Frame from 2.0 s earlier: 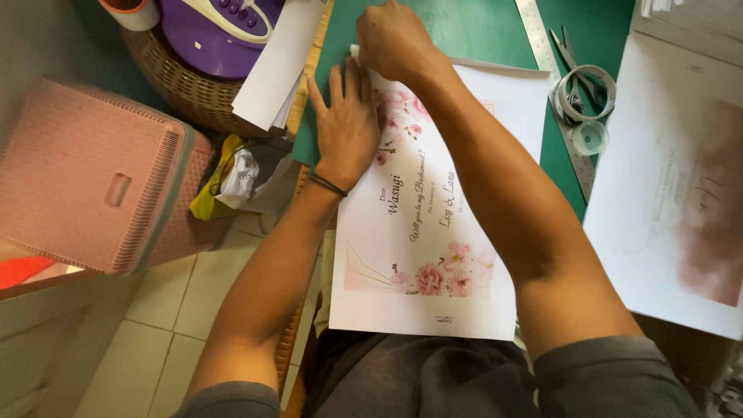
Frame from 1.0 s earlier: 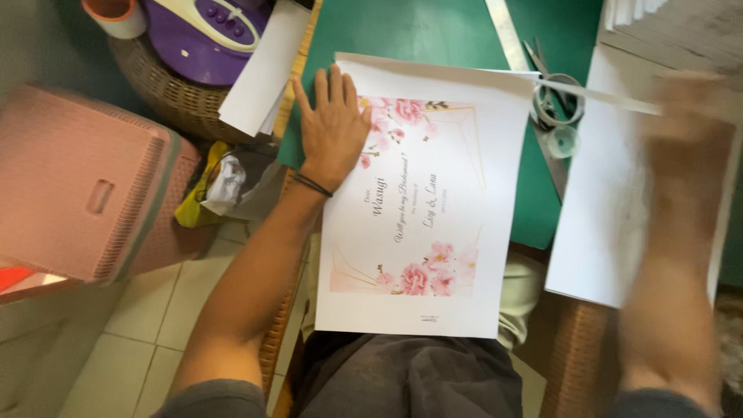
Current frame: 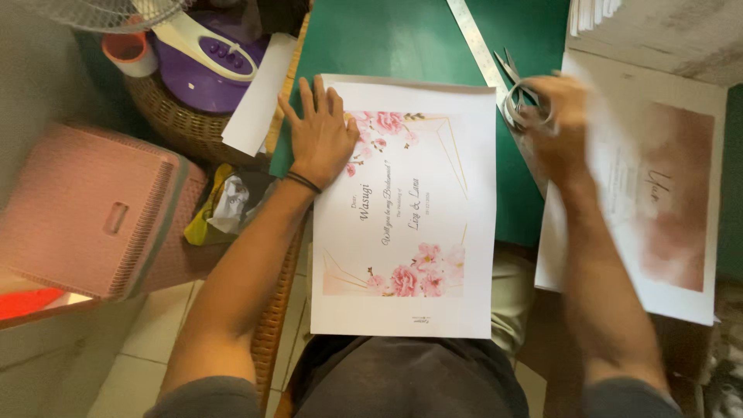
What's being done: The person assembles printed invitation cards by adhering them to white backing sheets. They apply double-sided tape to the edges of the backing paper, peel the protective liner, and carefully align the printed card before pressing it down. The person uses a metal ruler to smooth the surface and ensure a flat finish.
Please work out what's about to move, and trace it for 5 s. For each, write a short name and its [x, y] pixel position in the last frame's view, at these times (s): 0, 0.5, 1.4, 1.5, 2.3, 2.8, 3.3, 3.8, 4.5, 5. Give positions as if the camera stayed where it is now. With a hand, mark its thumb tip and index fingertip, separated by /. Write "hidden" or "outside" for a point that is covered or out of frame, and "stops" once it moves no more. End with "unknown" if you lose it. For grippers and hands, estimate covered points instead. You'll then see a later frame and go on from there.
pink floral invitation card: [404, 207] [400, 208] [404, 142] [413, 50] [402, 184] [403, 185] [406, 186] [400, 190] stops
left hand: [351, 120]/[328, 88] [356, 113]/[353, 78] [328, 99]/[301, 64] [299, 89]/[311, 72] [331, 100]/[324, 83] [361, 75]/[359, 64] [332, 100]/[319, 69] [323, 112]/[307, 81] [340, 115]/[313, 80] [339, 114]/[312, 81]
right hand: [522, 106]/[530, 76] [367, 107]/[364, 93] [411, 56]/[415, 44] [411, 66]/[413, 55] [408, 50]/[409, 24] [386, 77]/[376, 66] [445, 79]/[457, 84] [336, 111]/[329, 94] [313, 47]/[310, 36] [314, 54]/[318, 53]

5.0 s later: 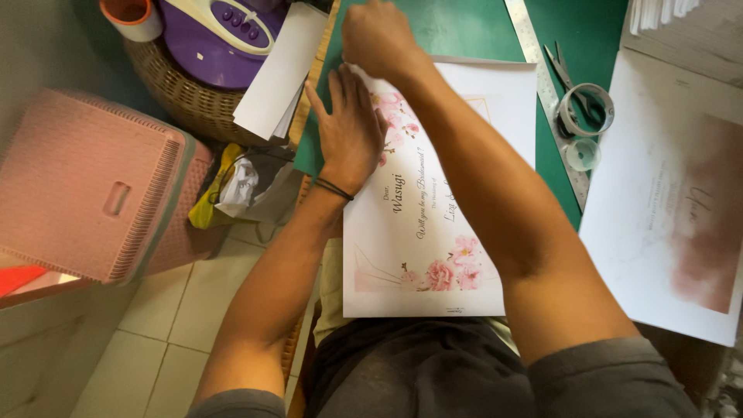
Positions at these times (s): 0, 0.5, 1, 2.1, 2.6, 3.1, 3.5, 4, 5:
pink floral invitation card: [434, 189] [435, 190] [440, 189] [431, 199] [425, 199] [430, 200] [418, 148] [415, 116] [399, 124]
metal ruler: [540, 75] [540, 75] [540, 75] [540, 75] [540, 75] [540, 75] [561, 121] [482, 95] [444, 123]
left hand: [378, 109]/[353, 71] [379, 110]/[355, 73] [381, 116]/[352, 74] [377, 111]/[353, 74] [382, 107]/[356, 65] [409, 285]/[415, 221] [395, 290]/[415, 205] [435, 152]/[418, 74] [425, 46]/[412, 6]
right hand: [353, 39]/[358, 38] [355, 40]/[361, 44] [590, 137]/[601, 129] [427, 81]/[434, 80] [498, 96]/[516, 97] [556, 221]/[571, 197] [552, 254]/[567, 211] [462, 267]/[468, 214] [443, 243]/[455, 208]

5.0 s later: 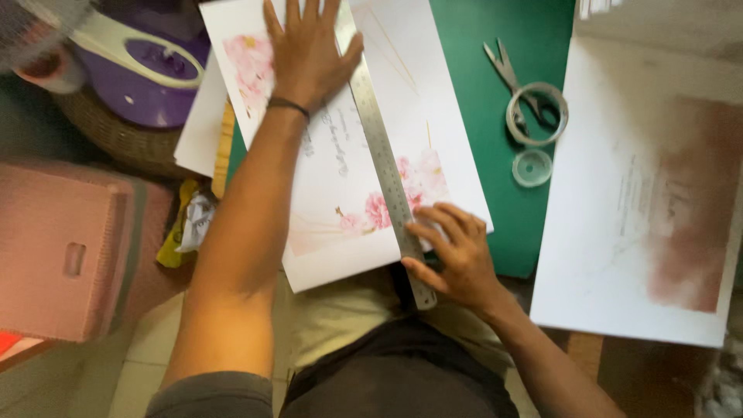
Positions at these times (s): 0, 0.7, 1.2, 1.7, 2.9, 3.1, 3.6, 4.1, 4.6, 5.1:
pink floral invitation card: [348, 130] [351, 131] [352, 132] [353, 136] [356, 136] [366, 135] [372, 128] [368, 126] [328, 125] [336, 129]
metal ruler: [378, 142] [393, 154] [395, 152] [397, 149] [396, 150] [404, 151] [380, 152] [515, 137] [397, 157] [384, 167]
right hand: [404, 262]/[411, 224] [404, 267]/[416, 223] [417, 262]/[423, 224] [538, 219]/[514, 199] outside/[383, 8] outside/[398, 6] [431, 315]/[447, 263] [534, 270]/[535, 220] [471, 218]/[477, 195] [410, 122]/[411, 116]

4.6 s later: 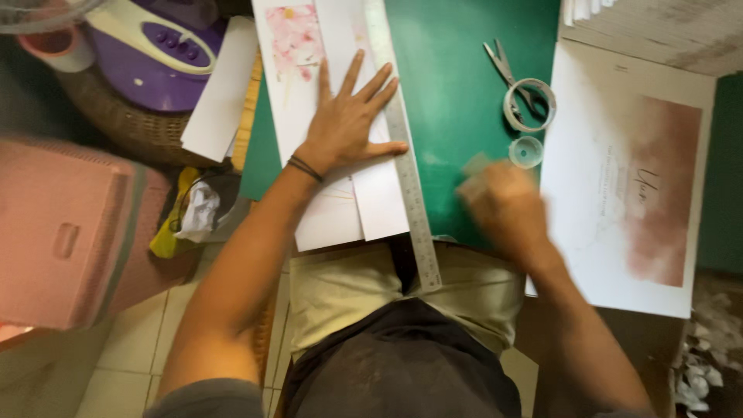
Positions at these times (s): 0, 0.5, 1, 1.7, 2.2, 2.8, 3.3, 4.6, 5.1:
pink floral invitation card: [332, 107] [339, 112] [339, 101] [343, 107] [501, 242] [315, 182] [347, 133] hidden hidden
metal ruler: [401, 134] [389, 141] [385, 130] [457, 160] [490, 124] [470, 123] [409, 131] [430, 140] [436, 142]
left hand: [410, 154]/[394, 79] [400, 172]/[383, 96] [398, 182]/[366, 72] [420, 249]/[418, 153] [561, 277]/[569, 231] [338, 101]/[327, 42] [387, 52]/outside unknown
right hand: [461, 199]/[467, 178] [407, 110]/[409, 105] unknown

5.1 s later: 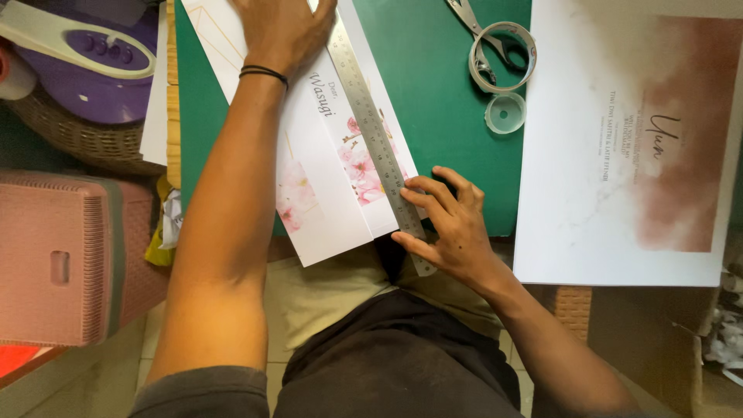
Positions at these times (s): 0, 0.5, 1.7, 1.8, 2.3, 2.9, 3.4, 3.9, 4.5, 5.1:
pink floral invitation card: hidden [310, 106] [330, 121] [322, 121] [325, 107] [305, 115] [304, 100] [310, 95] [298, 83] [391, 132]
metal ruler: [369, 118] [369, 112] [377, 128] [374, 126] [378, 97] [369, 114] [357, 112] [350, 108] [346, 109] hidden
right hand: [392, 239]/[405, 194] [395, 228]/[407, 193] outside [413, 93]/[384, 63] [473, 230]/[462, 209] [445, 214]/[431, 186] [392, 91]/[383, 77] outside [419, 261]/[411, 250] [463, 260]/[457, 287]

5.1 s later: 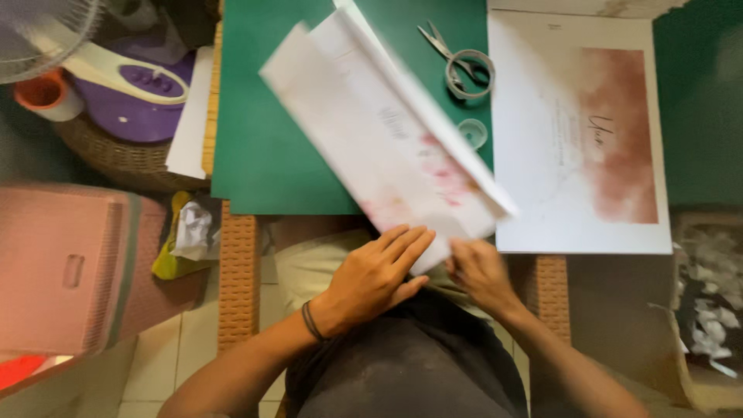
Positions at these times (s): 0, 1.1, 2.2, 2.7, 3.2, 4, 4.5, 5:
pink floral invitation card: [385, 134] [732, 92] hidden hidden hidden hidden hidden hidden
double-sided tape roll: [470, 74] [470, 74] [470, 74] [470, 74] [470, 74] [461, 56] [428, 136] [418, 211]
mauve watercolor 'Uun' invitation sheet: [576, 134] [576, 134] [568, 132] [570, 133] [648, 160] [247, 199] [245, 174] [260, 167]
left hand: [423, 280]/[428, 234] [393, 222]/[386, 211] [364, 163]/[358, 162] [364, 165]/[359, 163] [369, 160]/[370, 153] [121, 220]/[134, 224] [129, 184]/[118, 185] [407, 184]/[412, 181]
right hand: [455, 241]/[453, 270] [518, 249]/[496, 232] [512, 245]/[494, 226] [512, 242]/[500, 225] [613, 224]/[624, 187] [448, 86]/[454, 80] [433, 171]/[425, 162] [423, 238]/[422, 233]

